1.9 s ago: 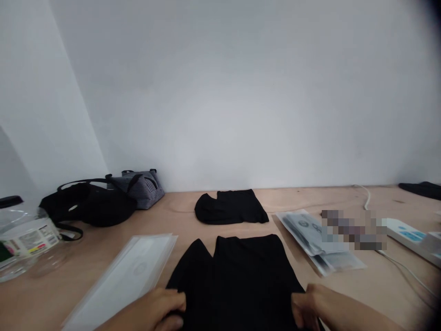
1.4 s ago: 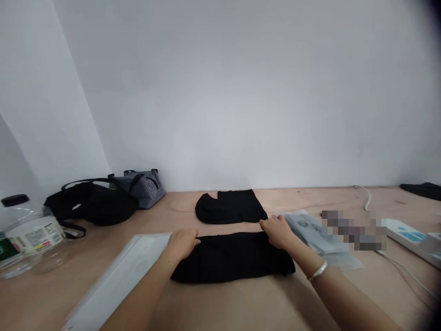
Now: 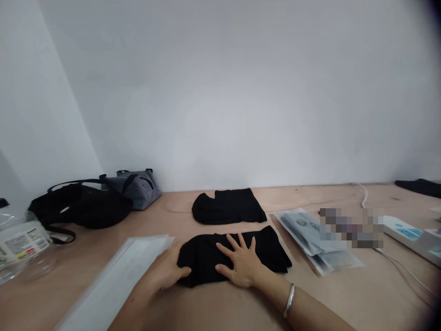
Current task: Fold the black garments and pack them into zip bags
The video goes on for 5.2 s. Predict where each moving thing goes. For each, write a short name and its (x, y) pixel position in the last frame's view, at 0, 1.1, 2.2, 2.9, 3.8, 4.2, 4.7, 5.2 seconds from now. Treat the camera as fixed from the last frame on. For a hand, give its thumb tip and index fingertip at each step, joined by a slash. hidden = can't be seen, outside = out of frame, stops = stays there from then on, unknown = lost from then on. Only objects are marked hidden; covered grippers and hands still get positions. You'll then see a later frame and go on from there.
black balaclava: (233, 257) (242, 254) (232, 259) (233, 265) (248, 251) (244, 251) (243, 258) (244, 295)
frosted zip bag with logo: (121, 280) (121, 280) (121, 280) (121, 280) (192, 276) (212, 274) (211, 274) (221, 258)
left hand: (186, 268)/(190, 246) (210, 242)/(211, 237) (226, 289)/(224, 246) (217, 255)/(222, 245) (205, 252)/(206, 262) (227, 252)/(230, 257) (228, 250)/(231, 259) (240, 258)/(243, 263)
right hand: (217, 268)/(217, 245) (268, 243)/(270, 224) (250, 264)/(235, 249) (234, 270)/(226, 254) (246, 271)/(236, 244) (241, 265)/(235, 242) (234, 274)/(230, 246) (242, 270)/(242, 267)

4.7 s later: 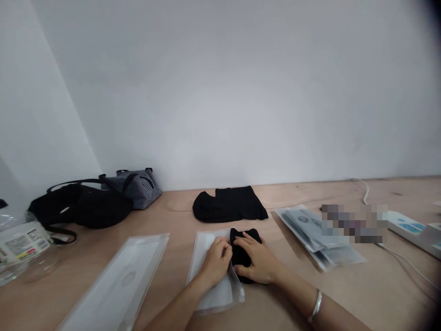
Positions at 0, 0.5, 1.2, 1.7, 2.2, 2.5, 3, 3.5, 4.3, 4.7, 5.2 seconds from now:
black balaclava: (245, 255) (247, 292) (246, 285) (240, 285) (240, 274) (240, 274) (241, 268) (238, 264) hidden hidden hidden
frosted zip bag with logo: (214, 271) (223, 255) (224, 251) (230, 251) (234, 248) (233, 249) (231, 250) (232, 251) (234, 251) (235, 255) (235, 256)
left hand: (229, 247)/(233, 256) (242, 255)/(245, 260) (240, 292)/(244, 261) (235, 291)/(244, 264) (232, 274)/(241, 260) (237, 298)/(240, 265) (225, 268)/(234, 273) (221, 267)/(228, 274) (202, 272)/(203, 285) (201, 272)/(198, 283) (237, 291)/(234, 249)
right hand: (237, 271)/(232, 244) (244, 267)/(244, 264) (255, 292)/(243, 247) (248, 295)/(238, 260) (251, 281)/(244, 257) (258, 278)/(247, 263) (262, 266)/(248, 265) (262, 264)/(254, 256) (208, 277)/(209, 278) (278, 274)/(281, 283) (249, 290)/(233, 257)

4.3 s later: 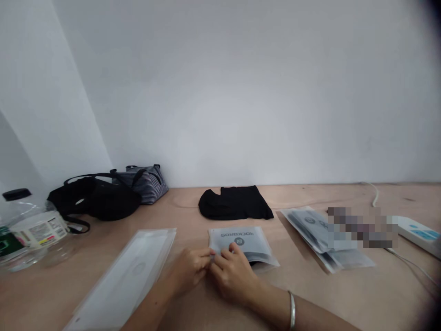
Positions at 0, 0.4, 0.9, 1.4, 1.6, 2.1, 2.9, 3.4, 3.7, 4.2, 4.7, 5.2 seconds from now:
black balaclava: (236, 203) (236, 203) (236, 203) (236, 203) (236, 203) (236, 203) (234, 202) (240, 260) (240, 262) (239, 270) (242, 283) (238, 257)
frosted zip bag with logo: (241, 246) (242, 250) (243, 251) (246, 236) (299, 209) (315, 226) (318, 223) stops
left hand: (208, 266)/(210, 279) (207, 265)/(204, 276) (242, 287)/(239, 246) (204, 235)/(211, 227) (209, 237)/(215, 230) (223, 246)/(222, 236) (216, 215)/(217, 214) (206, 277)/(213, 270) (221, 278)/(224, 252) outside/(205, 314) (179, 302)/(180, 312) (205, 237)/(202, 238)
right hand: (214, 272)/(215, 273) (283, 272)/(286, 281) (254, 286)/(239, 254) (267, 248)/(242, 238) (299, 222)/(281, 201) (283, 226)/(281, 215) (261, 215)/(260, 216) (272, 275)/(269, 274) (261, 274)/(251, 245) (296, 330)/(283, 302) (330, 307)/(303, 297) (283, 236)/(272, 232)

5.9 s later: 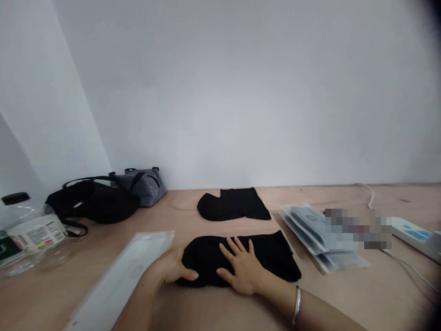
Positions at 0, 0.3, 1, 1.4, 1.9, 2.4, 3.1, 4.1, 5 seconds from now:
black balaclava: (240, 259) (241, 255) (250, 256) (249, 255) (239, 264) (240, 265) (241, 271) (263, 259) (259, 261)
frosted zip bag with logo: (124, 277) (124, 277) (124, 277) (124, 277) (124, 277) (124, 277) (124, 277) (150, 267) (222, 269)
left hand: (196, 275)/(200, 253) (204, 245)/(205, 236) (252, 297)/(252, 254) (233, 297)/(217, 238) (235, 305)/(234, 245) (239, 299)/(242, 260) (231, 270)/(233, 247) (169, 251)/(166, 259) (237, 254)/(238, 263)
right hand: (218, 271)/(220, 245) (213, 272)/(215, 245) (274, 256)/(278, 233) (264, 231)/(264, 213) (242, 297)/(225, 264) (258, 283)/(241, 259) (238, 276)/(229, 260) (261, 297)/(247, 252) (250, 256)/(240, 252)

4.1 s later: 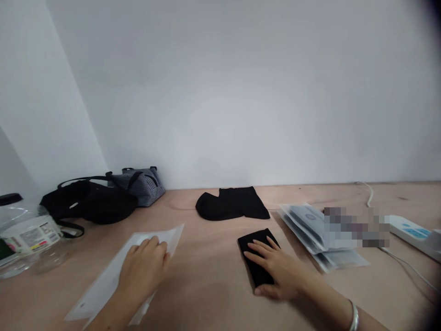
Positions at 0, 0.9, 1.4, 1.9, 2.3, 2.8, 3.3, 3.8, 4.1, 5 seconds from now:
black balaclava: (262, 260) (257, 262) (257, 263) (248, 284) (241, 279) (240, 271) (241, 268) (239, 263) (231, 271) hidden
frosted zip bag with logo: (146, 269) (221, 270) (221, 270) (234, 248) (232, 246) (232, 245) (232, 247) (233, 250) (233, 254) (238, 258)
left hand: (166, 252)/(164, 261) (236, 254)/(237, 263) (234, 248)/(238, 255) (241, 259)/(247, 259) (238, 300)/(246, 264) (231, 286)/(237, 260) (229, 276)/(235, 263) (222, 269)/(231, 274) (206, 284)/(215, 265) (200, 271)/(207, 273)
right hand: (260, 298)/(245, 253) (249, 257)/(238, 253) (240, 272)/(232, 250) (257, 302)/(250, 267) (255, 292)/(241, 261) (254, 288)/(243, 257) (253, 273)/(248, 264) (255, 258)/(253, 265) (237, 285)/(238, 273) (275, 284)/(275, 291)

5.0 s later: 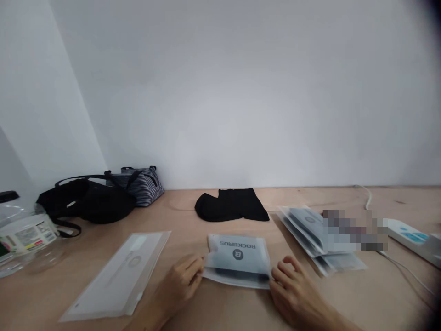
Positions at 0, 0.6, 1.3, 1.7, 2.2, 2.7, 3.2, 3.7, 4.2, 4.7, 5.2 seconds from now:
black balaclava: (232, 205) (232, 205) (232, 205) (232, 205) (229, 208) (233, 278) (231, 253) (229, 250) (231, 251) (237, 250) (245, 247)
frosted zip bag with logo: (237, 260) (240, 252) (317, 225) stops
left hand: (198, 273)/(206, 276) (212, 266)/(218, 238) (216, 265)/(220, 246) (221, 232)/(219, 217) (217, 229)/(216, 222) (180, 323)/outside (202, 231)/(202, 236) (218, 258)/(215, 239) (193, 244)/(188, 231) (191, 242)/(189, 221) (252, 258)/(253, 246)
right hand: (275, 287)/(274, 294) (250, 267)/(230, 254) (295, 220)/(303, 213) (248, 228)/(248, 216) (260, 221)/(255, 223) (303, 326)/outside (267, 227)/(259, 229) (245, 258)/(241, 238) (217, 257)/(218, 237) (227, 251)/(228, 238) (266, 248)/(274, 227)

